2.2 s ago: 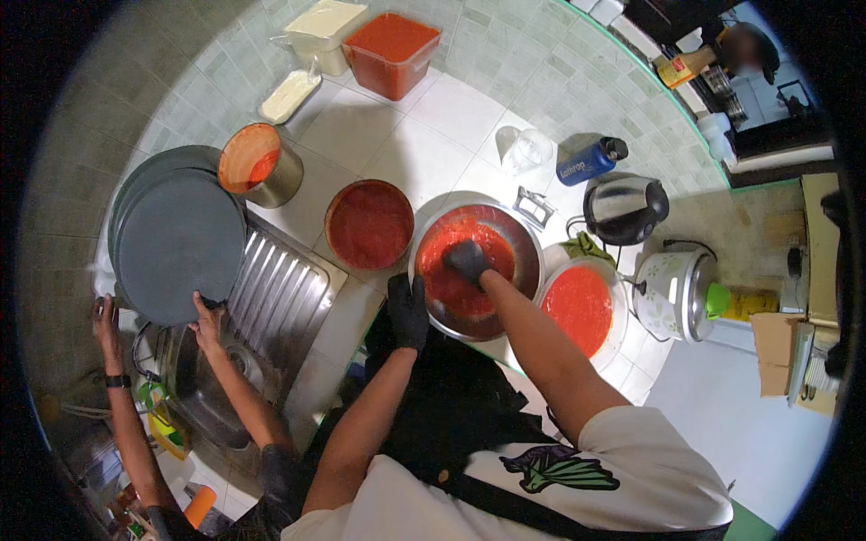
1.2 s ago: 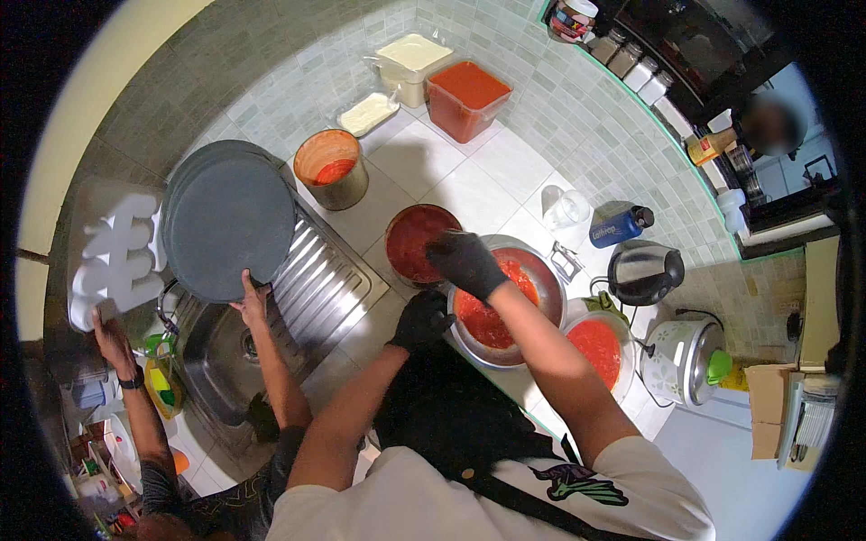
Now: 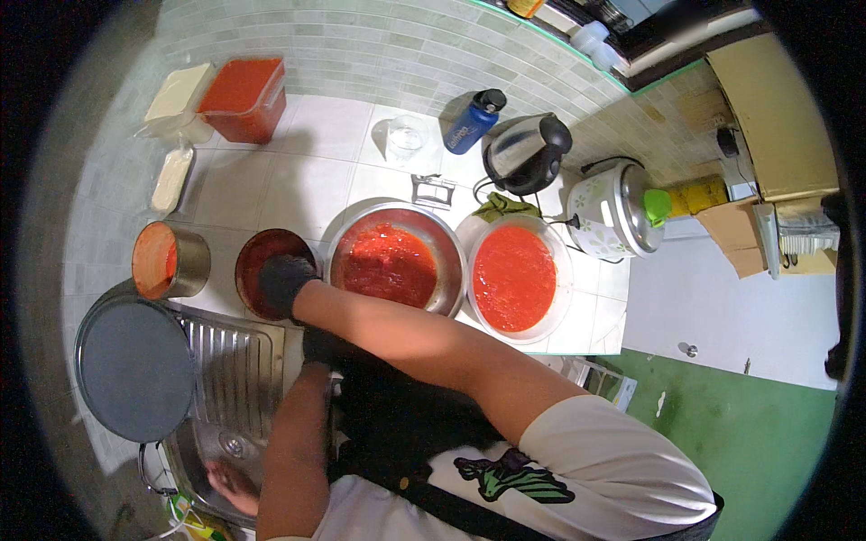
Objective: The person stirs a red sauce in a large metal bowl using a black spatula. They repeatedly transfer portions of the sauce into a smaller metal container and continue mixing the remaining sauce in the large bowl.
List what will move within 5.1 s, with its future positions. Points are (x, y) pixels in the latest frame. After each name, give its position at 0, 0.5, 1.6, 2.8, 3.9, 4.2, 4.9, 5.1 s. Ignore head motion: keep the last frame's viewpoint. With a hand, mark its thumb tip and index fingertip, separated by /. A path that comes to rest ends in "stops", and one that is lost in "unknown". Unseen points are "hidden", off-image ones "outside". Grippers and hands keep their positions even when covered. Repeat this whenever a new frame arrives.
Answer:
large metal mixing bowl: (394, 262) (400, 268) (402, 276) (402, 275) (400, 273) (399, 271) (395, 293) (394, 291)
left hand: (349, 325)/(331, 303) (362, 334)/(340, 295) (365, 334)/(341, 289) (364, 332)/(344, 290) (363, 325)/(341, 291) (353, 311)/(345, 301) (342, 324)/(339, 322) (338, 317)/(336, 316)
right hand: (274, 291)/(274, 288) (275, 280)/(268, 269) (380, 285)/(381, 286) (408, 272)/(408, 277) (397, 267)/(403, 269) (403, 302)/(407, 300) (399, 278)/(406, 274) (391, 282)/(397, 280)

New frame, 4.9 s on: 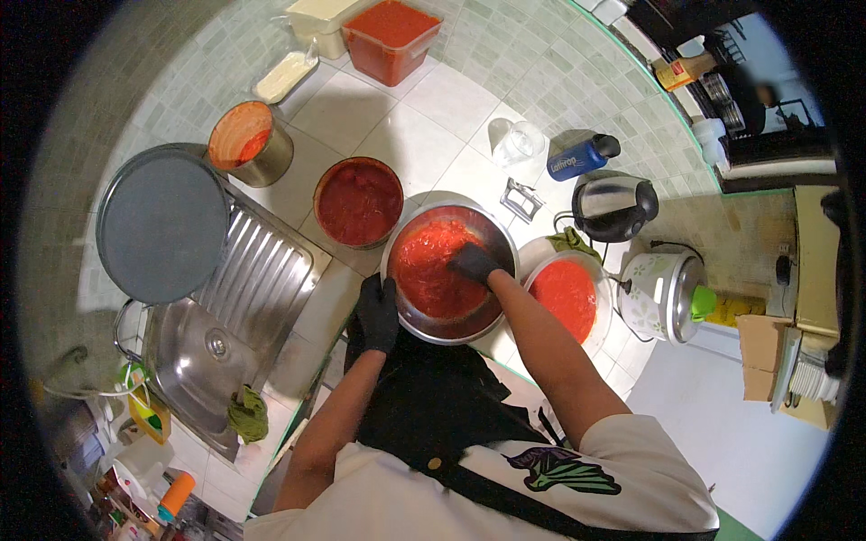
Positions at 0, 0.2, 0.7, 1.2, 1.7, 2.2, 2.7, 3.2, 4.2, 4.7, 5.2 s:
large metal mixing bowl: (451, 273) (451, 271) (454, 271) (451, 270) (452, 271) (452, 271) (453, 270) (453, 267) (464, 250) stops
left hand: (389, 279)/(384, 276) (389, 270)/(386, 269) (390, 268)/(386, 271) (390, 274)/(386, 275) (391, 274)/(386, 277) (389, 274)/(388, 279) (389, 272)/(388, 276) (389, 273)/(390, 282) (403, 245)/(408, 249) (407, 248)/(407, 241) (411, 251)/(407, 247)
right hand: (450, 265)/(457, 265) (443, 265)/(448, 266) (446, 253)/(450, 256) (429, 259)/(430, 261) (428, 288)/(437, 290) (444, 260)/(448, 262) (432, 253)/(436, 251) (433, 266)/(436, 265) (432, 231)/(431, 234) (361, 204)/(364, 184) (376, 203)/(372, 180)

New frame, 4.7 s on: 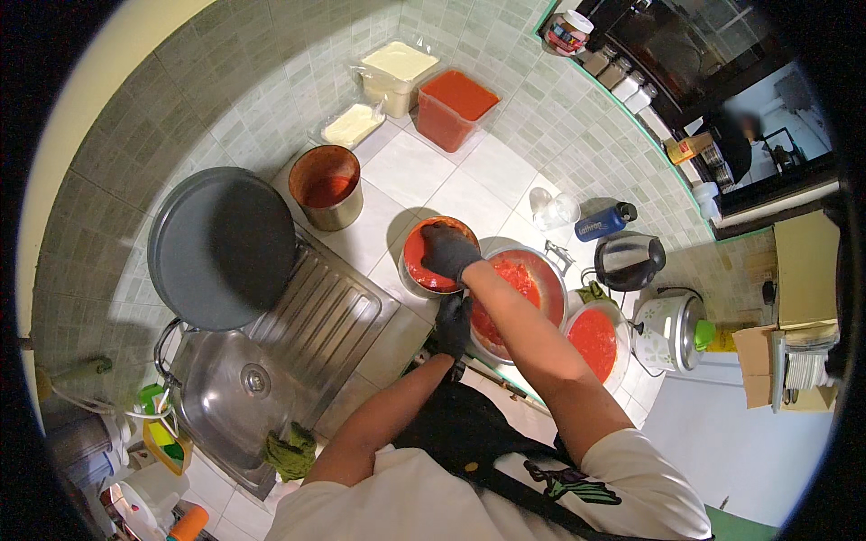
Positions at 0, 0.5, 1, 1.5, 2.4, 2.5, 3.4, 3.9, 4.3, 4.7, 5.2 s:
large metal mixing bowl: (516, 302) (515, 301) (514, 300) (508, 303) (510, 306) (509, 307) (509, 306) (511, 305) (512, 307) (511, 314) (508, 318)
left hand: (467, 299)/(465, 293) (468, 302)/(463, 298) (465, 308)/(461, 302) (458, 310)/(452, 307) (459, 306)/(454, 310) (459, 307)/(453, 312) (459, 306)/(451, 303) (458, 306)/(448, 308) (463, 317)/(457, 321) (462, 320)/(456, 326) (459, 325)/(452, 333)
right hand: (426, 258)/(427, 240) (435, 258)/(430, 237) (432, 252)/(428, 228) (501, 310)/(496, 296) (472, 326)/(474, 324) (471, 324)/(471, 323) (472, 300)/(474, 301) (464, 306)/(464, 306) (465, 310)/(464, 311) (478, 313)/(481, 313) (474, 320)/(477, 319)

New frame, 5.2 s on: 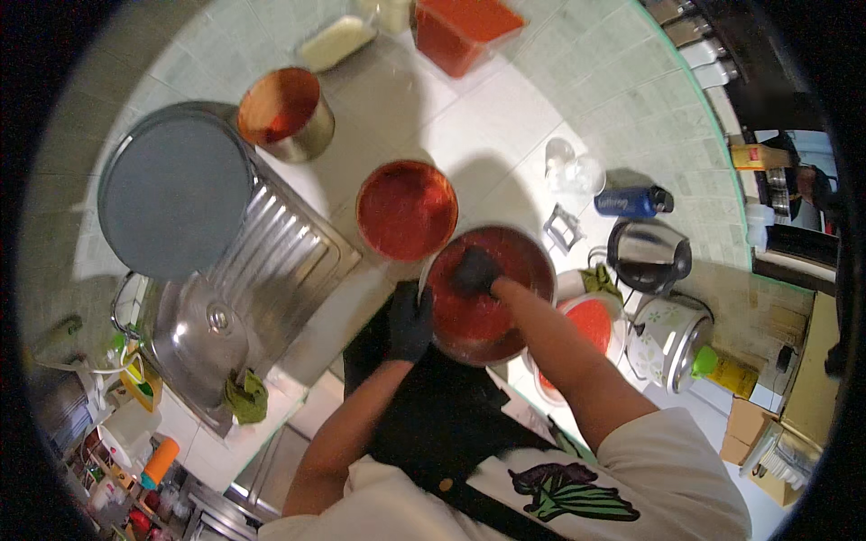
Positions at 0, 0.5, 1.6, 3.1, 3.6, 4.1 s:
right hand: (457, 275)/(461, 274) (470, 280)/(475, 282) (470, 263)/(477, 264) (446, 284)/(451, 281) (460, 265)/(464, 264) (477, 273)/(481, 272)

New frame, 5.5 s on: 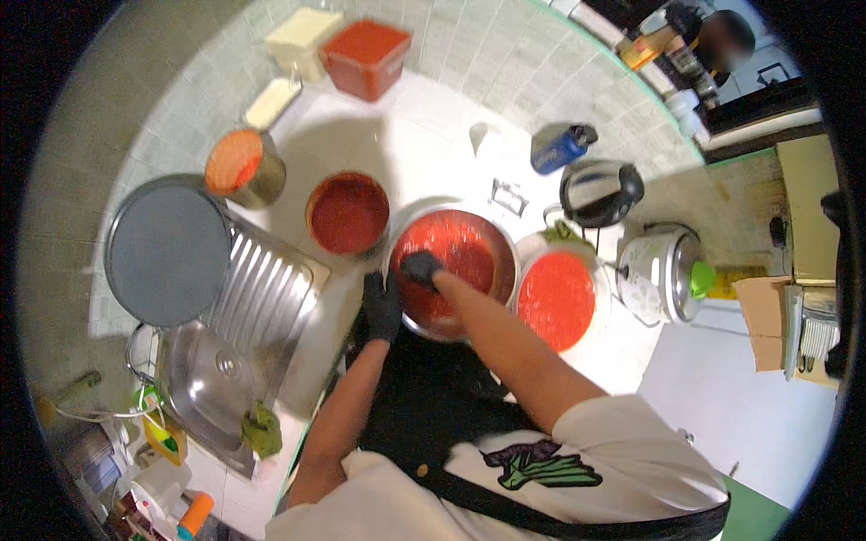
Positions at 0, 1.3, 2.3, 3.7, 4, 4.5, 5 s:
whole peeled tomato: hidden hidden hidden hidden hidden (351, 195) (389, 209)
left hand: (392, 281)/(388, 287) (394, 298)/(394, 268) (398, 299)/(393, 269) outside outside outside (373, 303)/(373, 291)
right hand: (406, 277)/(412, 278) (439, 245)/(436, 241) (346, 214)/(346, 202) (343, 206)/(349, 200) (348, 206)/(349, 195) (346, 205)/(349, 188) (389, 225)/(387, 202)

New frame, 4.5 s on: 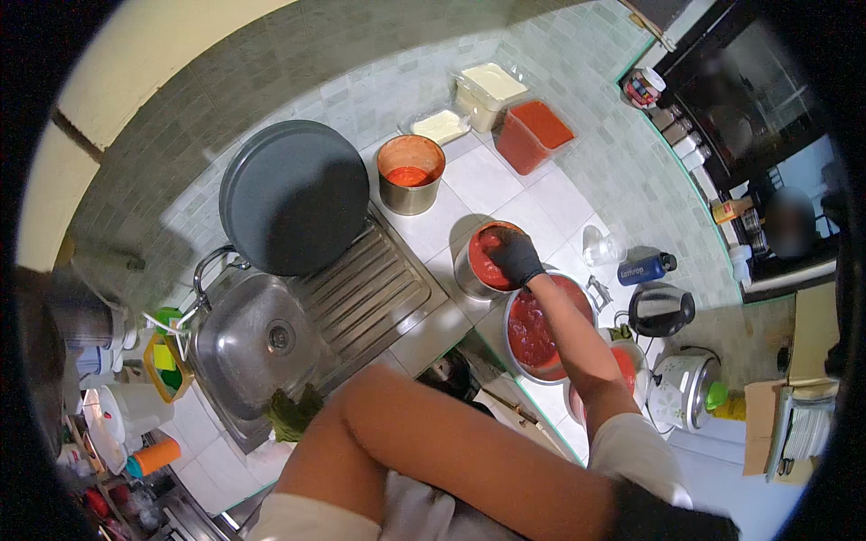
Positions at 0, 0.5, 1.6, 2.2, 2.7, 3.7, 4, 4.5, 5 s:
whole peeled tomato: (491, 242) (530, 267) hidden hidden hidden hidden hidden hidden hidden
left hand: (607, 529)/(629, 527) (480, 338)/(479, 329) (498, 315)/(492, 311) (499, 312)/(496, 312) (499, 312)/(495, 310) (496, 321)/(494, 304) (495, 319)/(493, 305) (495, 319)/(493, 307) (485, 317)/(484, 310)
right hand: (486, 248)/(489, 236) (527, 279)/(530, 261) (513, 335)/(512, 341) (499, 346)/(499, 347) (497, 347)/(498, 348) (515, 336)/(515, 338) (514, 327)/(512, 328) (502, 318)/(501, 319) (490, 342)/(492, 343)

